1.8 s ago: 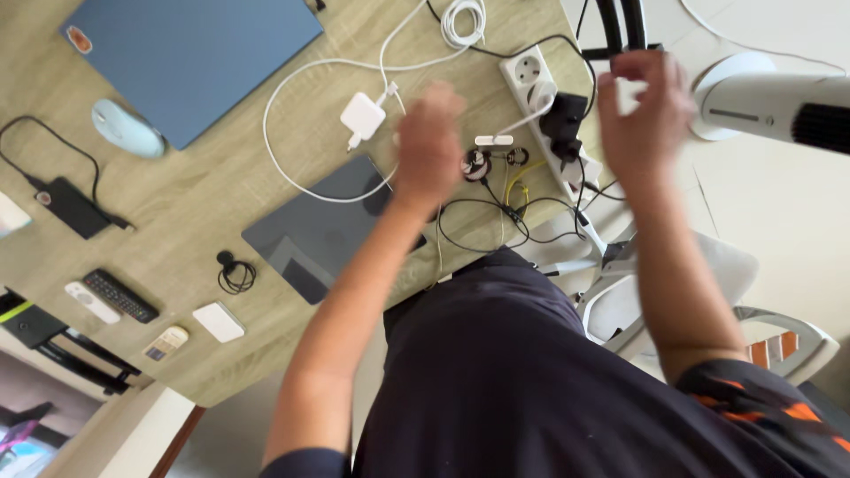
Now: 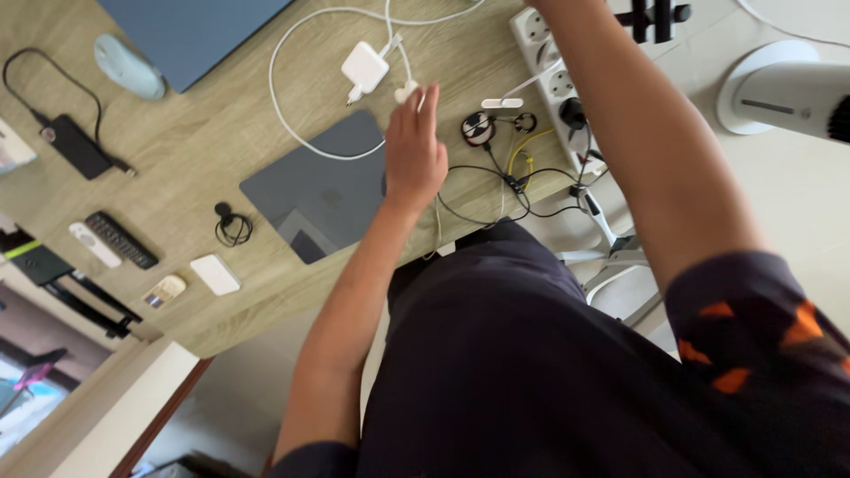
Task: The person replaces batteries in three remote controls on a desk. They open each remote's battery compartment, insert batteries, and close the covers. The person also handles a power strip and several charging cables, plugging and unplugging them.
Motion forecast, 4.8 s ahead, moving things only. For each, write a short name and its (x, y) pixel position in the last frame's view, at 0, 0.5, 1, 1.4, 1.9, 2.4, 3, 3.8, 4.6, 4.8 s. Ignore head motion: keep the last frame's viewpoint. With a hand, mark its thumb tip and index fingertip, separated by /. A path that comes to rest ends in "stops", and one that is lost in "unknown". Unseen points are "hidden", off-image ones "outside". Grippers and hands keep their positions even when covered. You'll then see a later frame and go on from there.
black and white Venom earbud case: (477, 127) (477, 127) (477, 127) (477, 127) (477, 127) (477, 127) (489, 140) (434, 227) (330, 321) (302, 326)
long black charging cable: (448, 202) (448, 202) (448, 202) (448, 202) (448, 202) (448, 202) (499, 165) (457, 203) stops
left hand: (430, 138)/(433, 87) (397, 212)/(389, 175) (405, 263)/(400, 237) (429, 284)/(427, 262) (491, 186)/(479, 179) (477, 184)/(473, 183) (489, 158)/(483, 163) (439, 220)/(435, 216) (345, 320)/(330, 305) (313, 329)/(301, 315)

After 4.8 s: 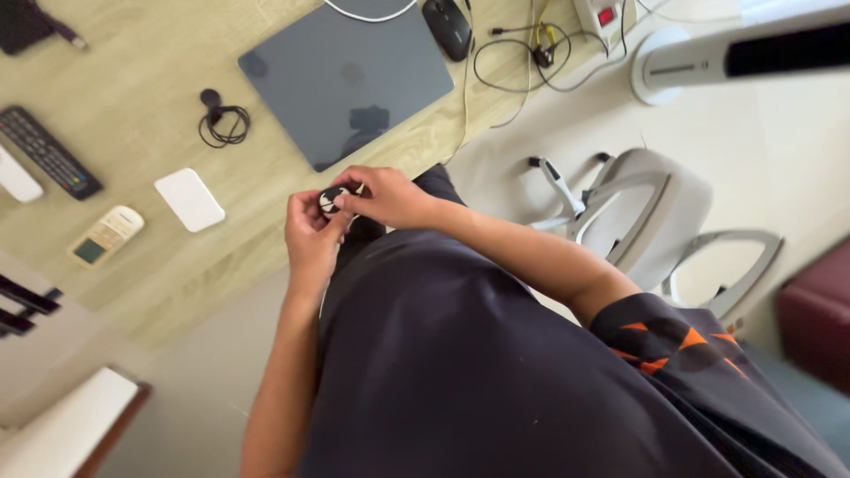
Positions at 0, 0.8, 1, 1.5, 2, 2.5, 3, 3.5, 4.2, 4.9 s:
black and white Venom earbud case: (333, 200) (276, 219) (276, 221) (272, 222) (271, 221) (271, 221) (274, 220) (265, 206) (253, 183) (206, 192)
left hand: (347, 206)/(325, 196) (275, 225)/(272, 215) (273, 226)/(271, 220) (268, 227)/(267, 224) (267, 226)/(265, 225) (267, 227)/(265, 226) (271, 226)/(268, 223) (257, 252)/(262, 248) (253, 277)/(258, 272) (356, 146)/(357, 147)
right hand: (340, 201)/(336, 184) (282, 222)/(284, 202) (280, 225)/(282, 206) (277, 225)/(278, 205) (274, 225)/(276, 206) (274, 226)/(277, 206) (277, 223)/(278, 203) (265, 205)/(267, 189) (254, 179)/(258, 167) (488, 106)/(495, 108)

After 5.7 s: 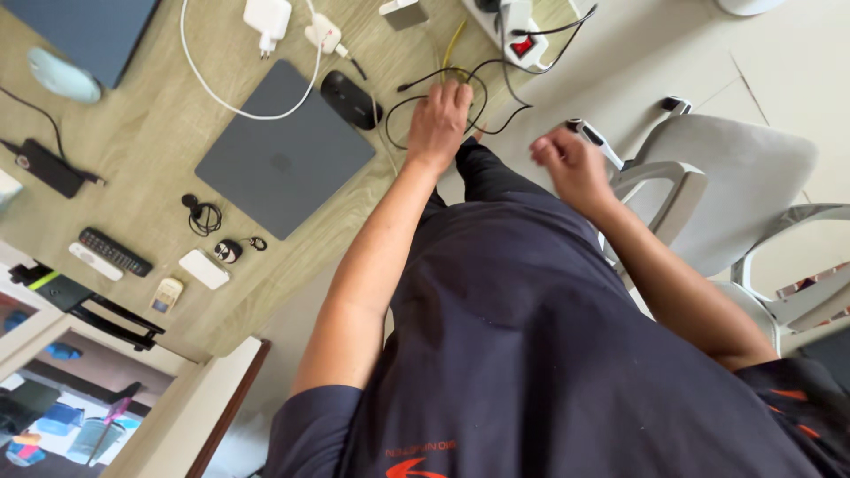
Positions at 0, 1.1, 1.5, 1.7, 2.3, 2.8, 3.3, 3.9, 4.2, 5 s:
smartwatch with yellow strap: (450, 64) (428, 118) (453, 140) (411, 137) (305, 246) (176, 313) (153, 289) (128, 229) stops
black watch charging cable: (564, 46) (564, 46) (562, 56) (511, 84) (511, 84) (511, 84) (511, 84) (511, 84) (511, 84) outside
left hand: (459, 107)/(462, 92) (445, 125)/(424, 104) (463, 138)/(441, 123) (433, 130)/(408, 128) (311, 255)/(291, 244) (220, 326)/(174, 295) (236, 325)/(192, 303) (197, 331)/(157, 319) (190, 303)/(164, 292) (487, 60)/(515, 8)
right hand: (541, 141)/(537, 147) (438, 105)/(426, 107) (453, 79)/(448, 84) (460, 83)/(459, 91) (302, 228)/(306, 226) (159, 301)/(167, 299) (134, 281)/(145, 276) (121, 237)/(121, 227) (146, 241)/(154, 233) outside

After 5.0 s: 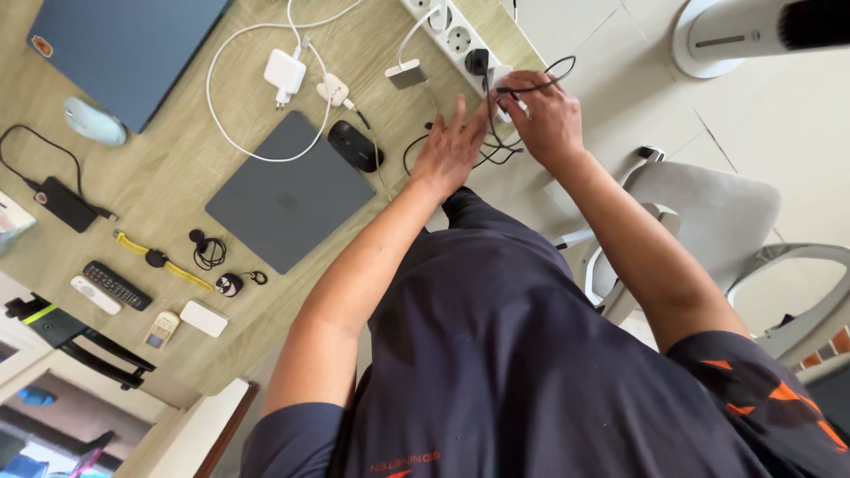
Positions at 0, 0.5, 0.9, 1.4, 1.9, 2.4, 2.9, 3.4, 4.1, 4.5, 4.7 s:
black watch charging cable: (558, 73) (554, 76) (678, 71) (469, 203) (300, 350) (382, 221) (435, 137) (439, 131) (389, 287) (342, 338) (320, 345)
white USB wall charger: (499, 77) (499, 77) (499, 77) (499, 77) (499, 77) (499, 77) (497, 101) (496, 107) (387, 160) (377, 162) (377, 162)
left hand: (467, 144)/(488, 108) (472, 147)/(486, 110) (457, 150)/(465, 122) (469, 271)/(463, 269) (238, 464)/(274, 454) (354, 352)/(357, 349) (442, 173)/(458, 130) (451, 155)/(464, 116) (358, 307)/(371, 328) (305, 373)/(322, 395) (278, 392)/(294, 412)
right hand: (503, 99)/(504, 86) (505, 98)/(503, 94) (634, 135)/(628, 120) (477, 299)/(489, 269) (324, 405)/(316, 393) (476, 165)/(482, 134) (480, 128)/(486, 93) (489, 126)/(496, 86) (387, 180)/(385, 143) (343, 223)/(339, 181) (303, 394)/(283, 367)

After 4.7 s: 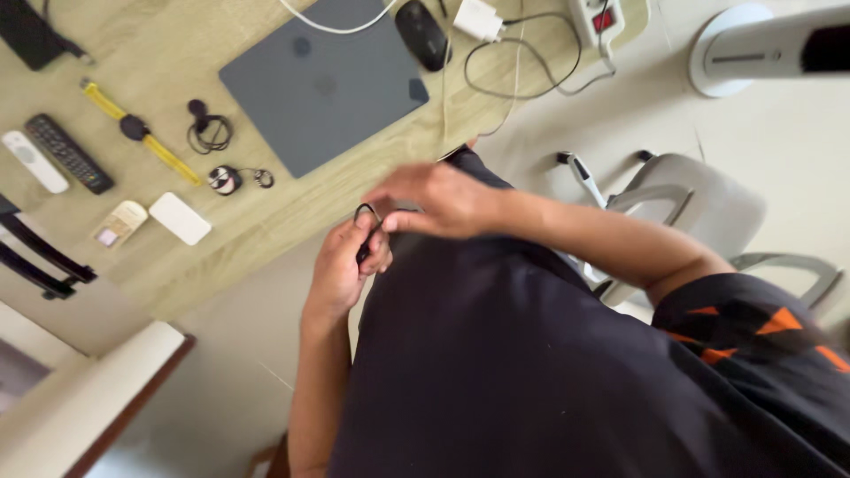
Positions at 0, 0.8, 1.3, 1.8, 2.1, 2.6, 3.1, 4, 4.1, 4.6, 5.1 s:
black watch charging cable: (369, 219) (290, 319) (327, 282) (356, 189) (376, 148) (379, 148) (316, 181) (219, 222) (196, 220) (181, 158) (177, 136)
left hand: (360, 216)/(371, 247) (268, 313)/(282, 324) (330, 294)/(323, 285) (352, 198)/(351, 200) (380, 165)/(378, 173) (352, 157)/(351, 169) (286, 202)/(287, 210) (184, 240)/(205, 238) (171, 244)/(191, 239) (171, 255)/(188, 244) (170, 296)/(185, 289)
right hand: (392, 221)/(375, 183) (303, 318)/(299, 306) (325, 281)/(314, 275) (374, 168)/(364, 153) (398, 136)/(380, 113) (400, 131)/(375, 120) (361, 185)/(370, 182) (216, 231)/(176, 204) (195, 231)/(166, 210) (171, 164)/(176, 146) (160, 126)/(155, 103)

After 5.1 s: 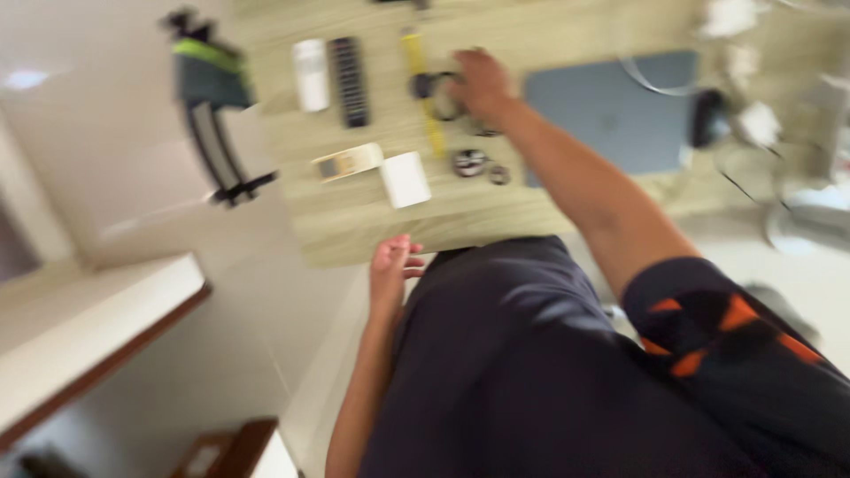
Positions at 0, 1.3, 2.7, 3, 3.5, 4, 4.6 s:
black watch charging cable: (445, 97) (568, 48) stops
white earbud case: (741, 62) (741, 62) (741, 62) (741, 62) (738, 42) (740, 33) (783, 56)
thin white charging cable: (697, 155) (697, 155) (697, 155) (697, 155) (697, 155) (697, 155) (737, 150)
left hand: (403, 242)/(409, 240) (821, 139)/(805, 148) outside (817, 59)/(800, 63) (770, 60)/(783, 11) (780, 46)/(779, 1) outside/(821, 35)
right hand: (451, 83)/(456, 62) outside outside (847, 101)/(836, 102) (819, 124)/(825, 107) (838, 127)/outside outside

